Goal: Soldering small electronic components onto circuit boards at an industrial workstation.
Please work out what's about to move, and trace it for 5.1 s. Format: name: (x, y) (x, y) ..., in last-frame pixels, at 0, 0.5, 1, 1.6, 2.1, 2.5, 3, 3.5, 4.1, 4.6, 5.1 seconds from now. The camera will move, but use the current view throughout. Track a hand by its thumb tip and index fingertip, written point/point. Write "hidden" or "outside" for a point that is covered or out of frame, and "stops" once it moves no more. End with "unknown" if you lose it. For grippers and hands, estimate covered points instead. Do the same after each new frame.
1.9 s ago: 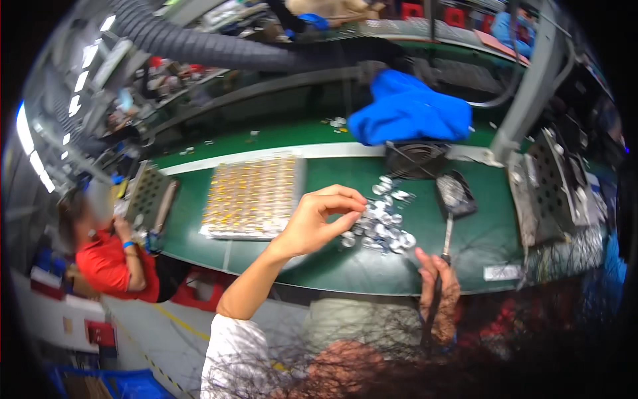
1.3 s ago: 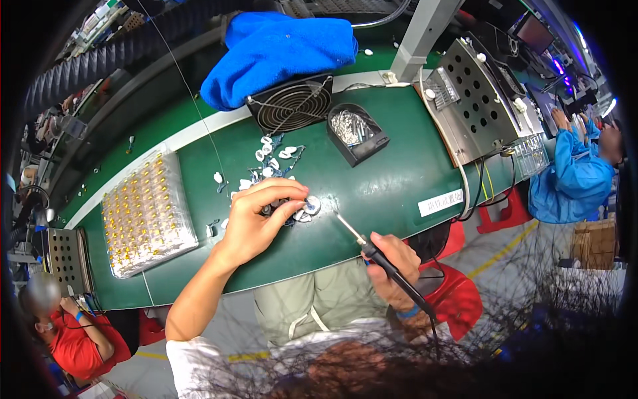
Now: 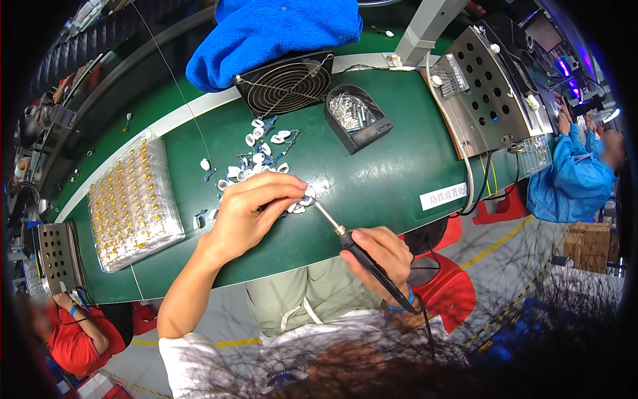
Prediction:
soldering iron: (351, 244) (351, 245) (349, 245) (351, 246) (378, 184) (361, 185) (367, 197) (363, 197) (364, 203) (339, 203) (346, 198)
white shell with circuit board: (307, 199) (307, 199) (307, 199) (307, 199) (213, 135) (170, 107) (188, 93) (188, 93) hidden hidden hidden
white shell with circuit board: hidden hidden hidden hidden hidden hidden hidden (106, 139) (293, 201) (299, 199) (305, 197)
small yellow component: hidden hidden (298, 192) (300, 194) (248, 147) (214, 115) (183, 87) (183, 87) hidden hidden hidden
left hand: (293, 203)/(299, 194) (294, 200)/(301, 190) (295, 200)/(303, 176) (296, 202)/(305, 178) (288, 207)/(298, 195) (163, 120)/(164, 107) (106, 135)/(109, 123) (105, 142)/(102, 133) (275, 204)/(275, 200) (294, 210)/(297, 202) (109, 191)/(106, 182)
right hand: (342, 253)/(354, 233) (341, 253)/(355, 233) (342, 253)/(353, 233) (342, 255)/(355, 234) (356, 205)/(373, 171) (343, 205)/(350, 173) (346, 213)/(357, 191) (348, 211)/(357, 189) (338, 215)/(341, 202) (323, 225)/(314, 211) (321, 217)/(321, 205)

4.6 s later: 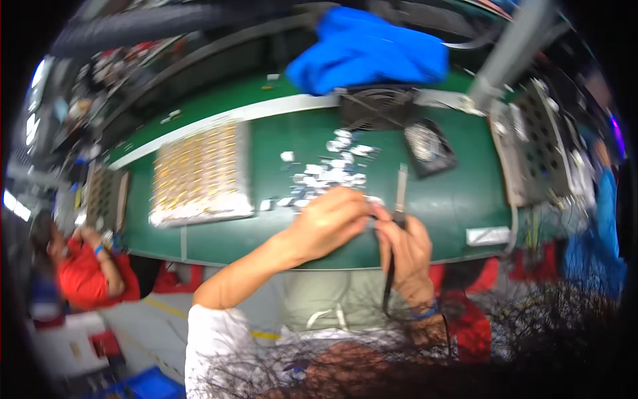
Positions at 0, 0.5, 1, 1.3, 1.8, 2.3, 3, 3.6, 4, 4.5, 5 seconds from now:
soldering iron: (399, 220) (405, 218) (411, 213) (412, 215) (416, 220) (413, 203) (404, 221) (411, 259) (401, 255) (399, 254) (405, 257)
small yellow component: hidden hidden (151, 150) (158, 148) (218, 163) (364, 206) (368, 229) (369, 201) stops
left hand: (358, 218)/(364, 211) (185, 154)/(184, 146) (159, 148)/(160, 138) (165, 146)/(167, 136) (178, 133)/(177, 120) (351, 203)/(361, 175) (358, 235)/(360, 227) (365, 205)/(371, 195) (366, 207)/(373, 196) (366, 207)/(373, 196) (362, 211)/(371, 200)
right hand: (379, 238)/(377, 222) (379, 231)/(383, 219) (382, 227)/(390, 214) (383, 226)/(391, 213) (387, 231)/(395, 218) (362, 230)/(391, 198) (369, 232)/(381, 219) (401, 274)/(417, 242) (391, 259)/(409, 242) (389, 260)/(405, 242) (396, 262)/(412, 244)

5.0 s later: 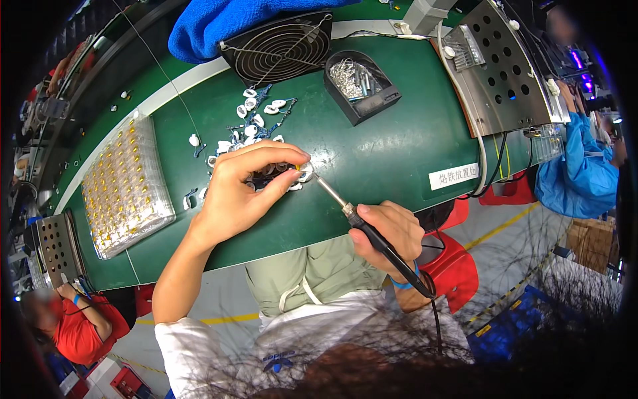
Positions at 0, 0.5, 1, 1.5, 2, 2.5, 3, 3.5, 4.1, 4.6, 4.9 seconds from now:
soldering iron: (357, 220) (350, 221) (349, 220) (349, 222) (380, 141) (360, 162) (367, 169) (362, 173) (350, 177) (354, 168) (361, 175)
white shell with circuit board: (304, 174) (304, 174) (304, 174) (304, 174) (201, 103) (151, 71) (180, 55) hidden hidden hidden hidden
white shell with circuit board: hidden hidden hidden hidden hidden hidden (141, 76) (298, 169) (304, 173) stops
left hand: (292, 177)/(299, 162) (288, 178)/(301, 165) (290, 176)/(301, 163) (292, 178)/(303, 164) (289, 185)/(299, 173) (146, 80)/(146, 71) (138, 85)/(138, 77) (276, 172)/(281, 161) (244, 206)/(254, 191) (94, 192)/(91, 180) (102, 173)/(98, 165)
right hand: (347, 228)/(361, 204) (341, 228)/(354, 206) (340, 227)/(351, 205) (340, 231)/(353, 207) (362, 165)/(375, 130) (341, 181)/(347, 152) (347, 185)/(356, 158) (332, 188)/(337, 180) (326, 192)/(323, 183) (327, 187)/(318, 168) (326, 190)/(330, 179)

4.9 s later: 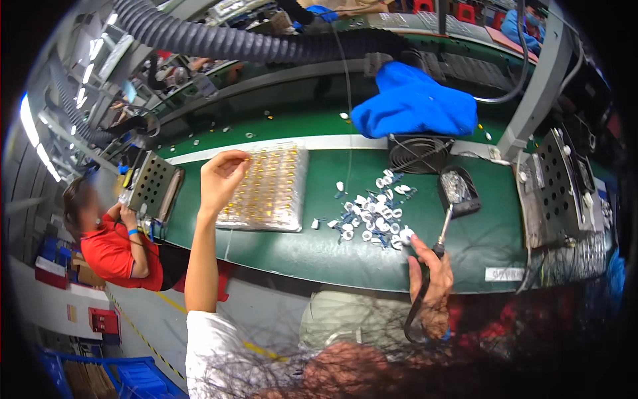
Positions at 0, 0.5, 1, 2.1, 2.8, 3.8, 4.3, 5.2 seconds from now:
soldering iron: (438, 251) (441, 278) (425, 282) stops
small yellow component: (248, 160) (395, 215) (403, 234) (403, 232) (403, 233) (404, 233) (403, 234) hidden
left hand: (245, 166)/(245, 158) (386, 217)/(394, 212) (396, 235)/(400, 230) (396, 235)/(403, 228) (395, 236)/(408, 225) stops
right hand: (410, 257)/(418, 247) (428, 293)/(446, 262) (418, 286)/(432, 272) stops

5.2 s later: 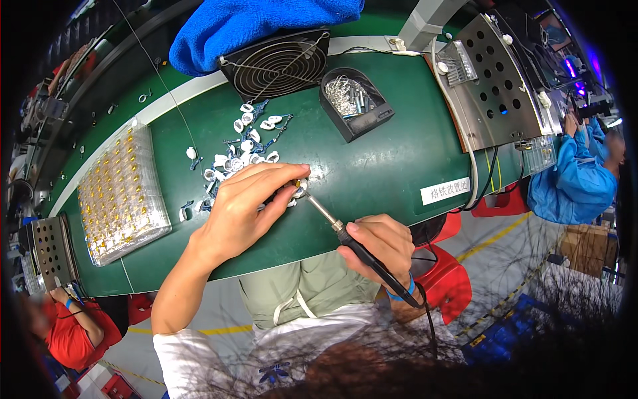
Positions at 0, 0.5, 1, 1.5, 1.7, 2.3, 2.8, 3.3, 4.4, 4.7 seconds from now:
soldering iron: (345, 237) (384, 167) (375, 168) (380, 174) (379, 177) (389, 183) (342, 195) (340, 187) (367, 223) (358, 231)
white shell with circuit board: (300, 188) (309, 178) (170, 79) hidden hidden hidden hidden hidden hidden hidden
white shell with circuit board: hidden hidden hidden (128, 96) (138, 93) (164, 116) (294, 188) stops
white shell with circuit board: hidden hidden hidden hidden hidden (178, 134) (173, 153) stops
small yellow component: hidden hidden hidden hidden hidden hidden hidden hidden (273, 171) (290, 176)
right hand: (339, 243)/(350, 224) (359, 190)/(374, 157) (353, 187)/(361, 159) (358, 191)/(370, 165) (358, 195)/(370, 169) (367, 200)/(373, 172) (320, 211)/(316, 196) (317, 207)/(313, 193) (352, 256)/(365, 202) (350, 241)/(364, 218)

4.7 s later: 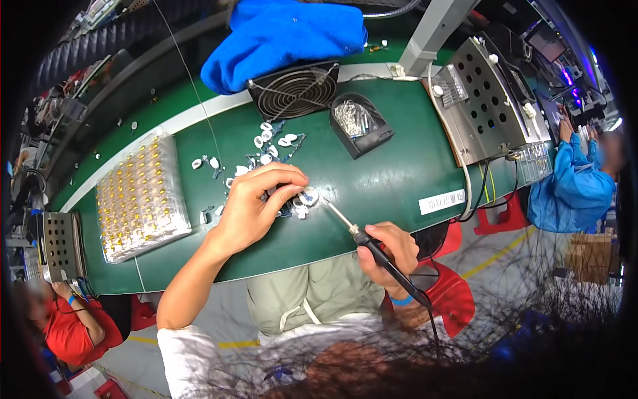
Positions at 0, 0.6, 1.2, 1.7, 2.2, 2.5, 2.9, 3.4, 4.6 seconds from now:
soldering iron: (363, 238) (351, 239) (350, 239) (356, 240) (351, 242) (349, 242) (348, 242) (349, 242) (391, 197)
small yellow component: (303, 189) hidden hidden hidden hidden (301, 196) (302, 196) (303, 195) (192, 78)
left hand: (294, 188)/(301, 184) (299, 192)/(306, 187) (300, 192)/(307, 187) (300, 193)/(306, 187) (299, 202)/(307, 191) (299, 204)/(306, 190) (299, 203)/(309, 189) (299, 202)/(308, 188) (171, 103)/(173, 91)
right hand: (356, 247)/(368, 226) (343, 249)/(356, 227) (344, 250)/(355, 228) (348, 250)/(361, 229) (344, 250)/(357, 231) (344, 250)/(354, 230) (343, 251)/(353, 230) (343, 249)/(353, 231) (363, 212)/(364, 195)

